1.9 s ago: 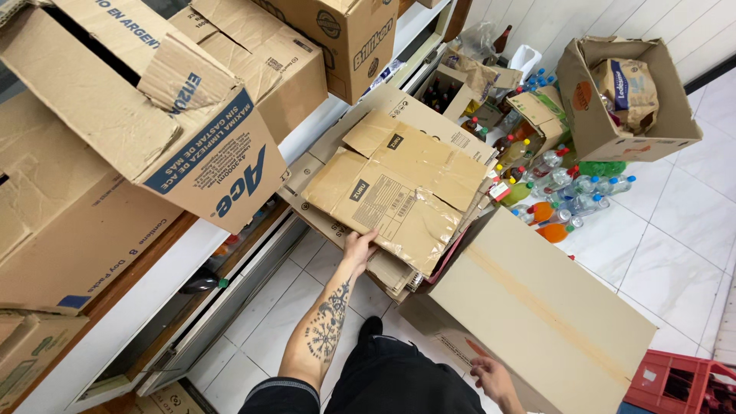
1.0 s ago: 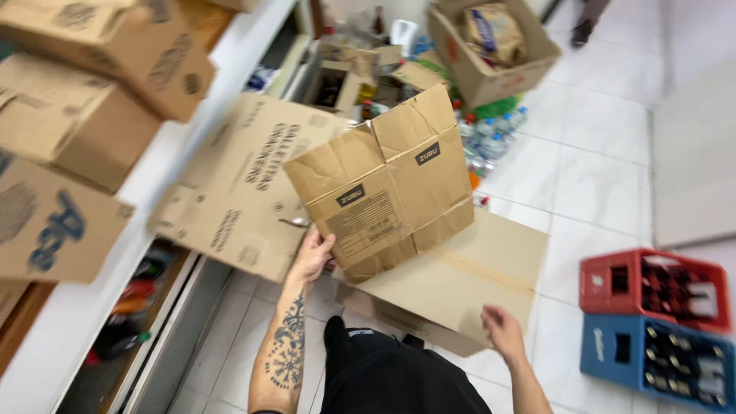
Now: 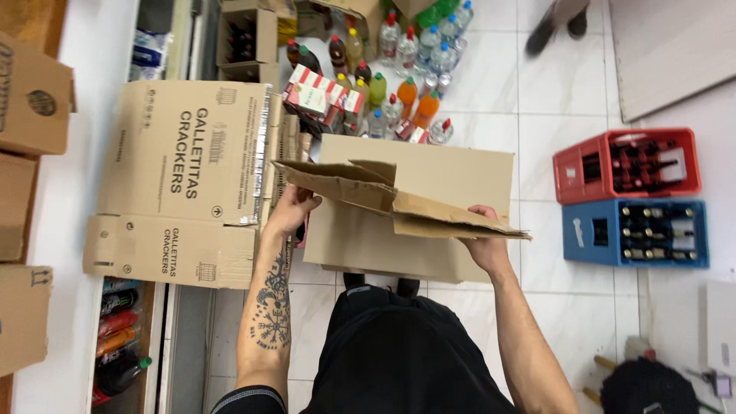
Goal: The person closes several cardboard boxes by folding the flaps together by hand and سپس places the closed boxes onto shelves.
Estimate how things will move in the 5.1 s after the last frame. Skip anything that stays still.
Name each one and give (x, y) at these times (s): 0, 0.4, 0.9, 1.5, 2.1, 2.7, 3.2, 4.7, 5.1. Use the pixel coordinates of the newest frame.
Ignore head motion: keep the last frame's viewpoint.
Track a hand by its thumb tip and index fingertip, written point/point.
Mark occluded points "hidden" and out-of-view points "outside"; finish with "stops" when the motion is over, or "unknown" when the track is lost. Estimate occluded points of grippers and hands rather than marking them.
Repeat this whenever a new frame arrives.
small brown taped cardboard box: (394, 205) (395, 212) (392, 217) (397, 209) (405, 205) (406, 187) (407, 194) (429, 215) (428, 217)
left hand: (320, 206)/(314, 172) (293, 169)/(320, 157) (294, 163)/(323, 161) (342, 165)/(324, 132) (371, 201)/(360, 184) (346, 197)/(340, 204) (354, 159)/(384, 126) (408, 162)/(400, 169) (402, 189)/(398, 195)
right hand: (462, 234)/(475, 209) (450, 259)/(467, 227) (452, 260)/(461, 225) (472, 257)/(488, 214) (449, 273)/(454, 234) (429, 247)/(452, 238) (421, 264)/(438, 260) (475, 191)/(484, 165) (489, 186)/(492, 162)

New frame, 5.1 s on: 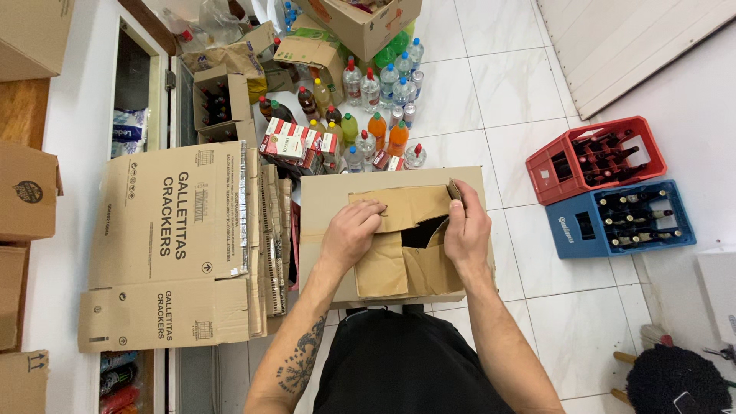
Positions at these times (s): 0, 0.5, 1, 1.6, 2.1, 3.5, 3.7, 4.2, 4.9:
small brown taped cardboard box: (407, 239) (405, 243) (402, 237) (400, 242) (395, 213) (385, 222) (380, 220) (377, 220) (388, 224)
left hand: (380, 217)/(377, 223) (397, 246)/(420, 229) (396, 241)/(406, 236) (335, 210)/(345, 222) (338, 213)/(341, 183) (336, 205)/(349, 185) (327, 199)/(350, 164) (332, 203)/(358, 168) (375, 198)/(362, 179)
right hand: (455, 201)/(455, 179) (416, 218)/(434, 190) (403, 217)/(426, 187) (454, 202)/(446, 210) (456, 190)/(433, 194) (413, 270)/(420, 239) (419, 269)/(426, 266) (406, 255)/(414, 252) (390, 221)/(412, 200)

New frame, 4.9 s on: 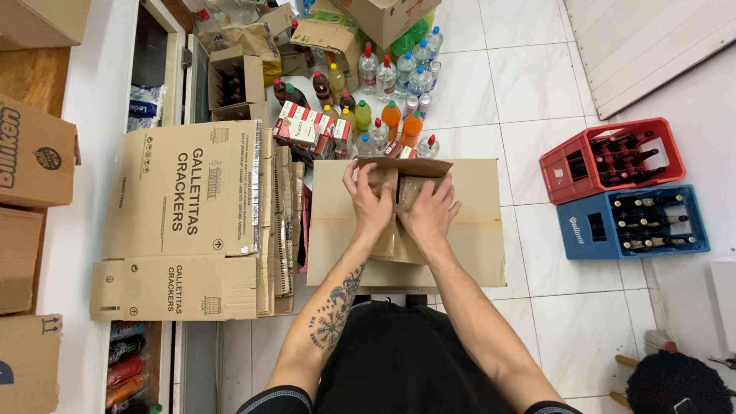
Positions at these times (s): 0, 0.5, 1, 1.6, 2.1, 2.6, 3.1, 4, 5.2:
small brown taped cardboard box: (400, 213) (401, 215) (403, 220) (402, 223) (403, 223) (405, 225) (404, 226) (405, 229) (386, 232)
left hand: (388, 186)/(376, 166) (395, 189)/(403, 159) (389, 195)/(394, 189) (401, 227)/(424, 218) (389, 223)/(379, 203) (409, 255)/(405, 222) (404, 258)/(406, 232) (408, 254)/(398, 218) (335, 255)/(336, 242)
right hand: (402, 210)/(426, 189) (406, 208)/(424, 175) (428, 202)/(441, 176) (428, 203)/(437, 174) (404, 209)/(424, 176) (410, 208)/(430, 174) (403, 212)/(428, 177) (418, 209)/(426, 178) (434, 231)/(425, 211)

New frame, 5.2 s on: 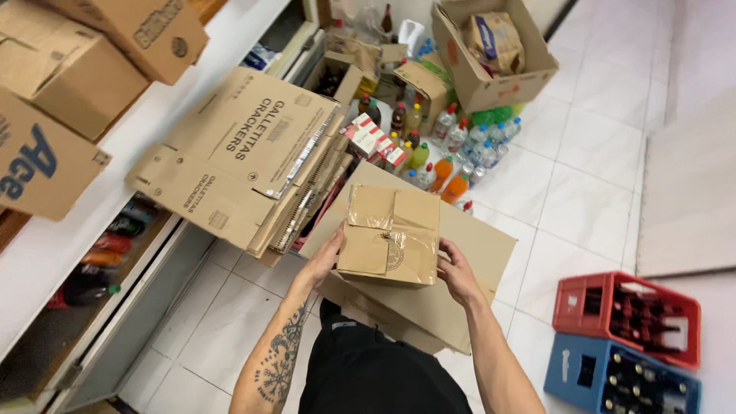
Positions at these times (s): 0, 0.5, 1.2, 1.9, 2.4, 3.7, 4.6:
small brown taped cardboard box: (390, 236) (285, 228) outside outside outside outside hidden
left hand: (338, 228)/(344, 224) (228, 290)/(224, 258) outside outside outside outside (194, 241)/(196, 243)
right hand: (430, 258)/(431, 239) (350, 228)/(339, 200) (91, 367)/(66, 327) outside outside outside (319, 320)/(320, 322)

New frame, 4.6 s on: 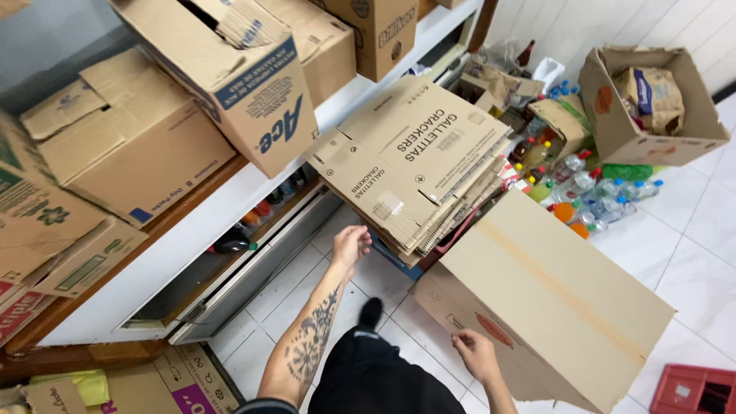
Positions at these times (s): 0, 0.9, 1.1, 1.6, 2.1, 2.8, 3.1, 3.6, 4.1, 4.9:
Galletitas Crackers cardboard box: (408, 159) (406, 148) (404, 149) (469, 188) (547, 189) (622, 248) (629, 250) (662, 229) (654, 225) (634, 224)
left hand: (366, 229)/(368, 231) (356, 186)/(350, 196) (356, 183)/(356, 185) (405, 214)/(401, 209) (446, 195)/(446, 186) (533, 157)/(537, 142) (563, 141)/(561, 141) (598, 143)/(620, 127) (577, 146)/(608, 140) (569, 148)/(612, 146)
right hand: (452, 337)/(450, 338) (490, 324)/(484, 327) (492, 334)/(486, 338) (574, 340)/(570, 336) (686, 309)/(697, 303) (645, 343)/(668, 335) (620, 340)/(641, 334) (691, 313)/outside (708, 311)/outside (712, 280)/outside

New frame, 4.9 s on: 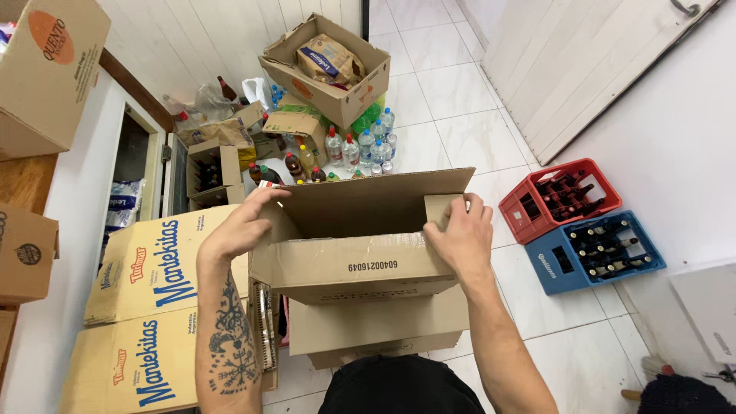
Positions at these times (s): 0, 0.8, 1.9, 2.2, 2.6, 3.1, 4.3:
Galletitas Crackers cardboard box: (359, 236) (377, 240) (369, 241) (367, 247) (373, 248) (371, 255) (379, 249)
left hand: (262, 228)/(290, 195) (336, 211)/(329, 190) (449, 220)/(433, 195) (433, 220)/(424, 197) (413, 198)/(431, 182) (305, 217)/(283, 223) (291, 285)/(298, 268)
right hand: (431, 226)/(449, 219) (444, 222)/(463, 219) (450, 222)/(461, 230) (448, 224)/(458, 231) (427, 229)/(438, 210) (430, 224)/(460, 219) (446, 272)/(464, 242)

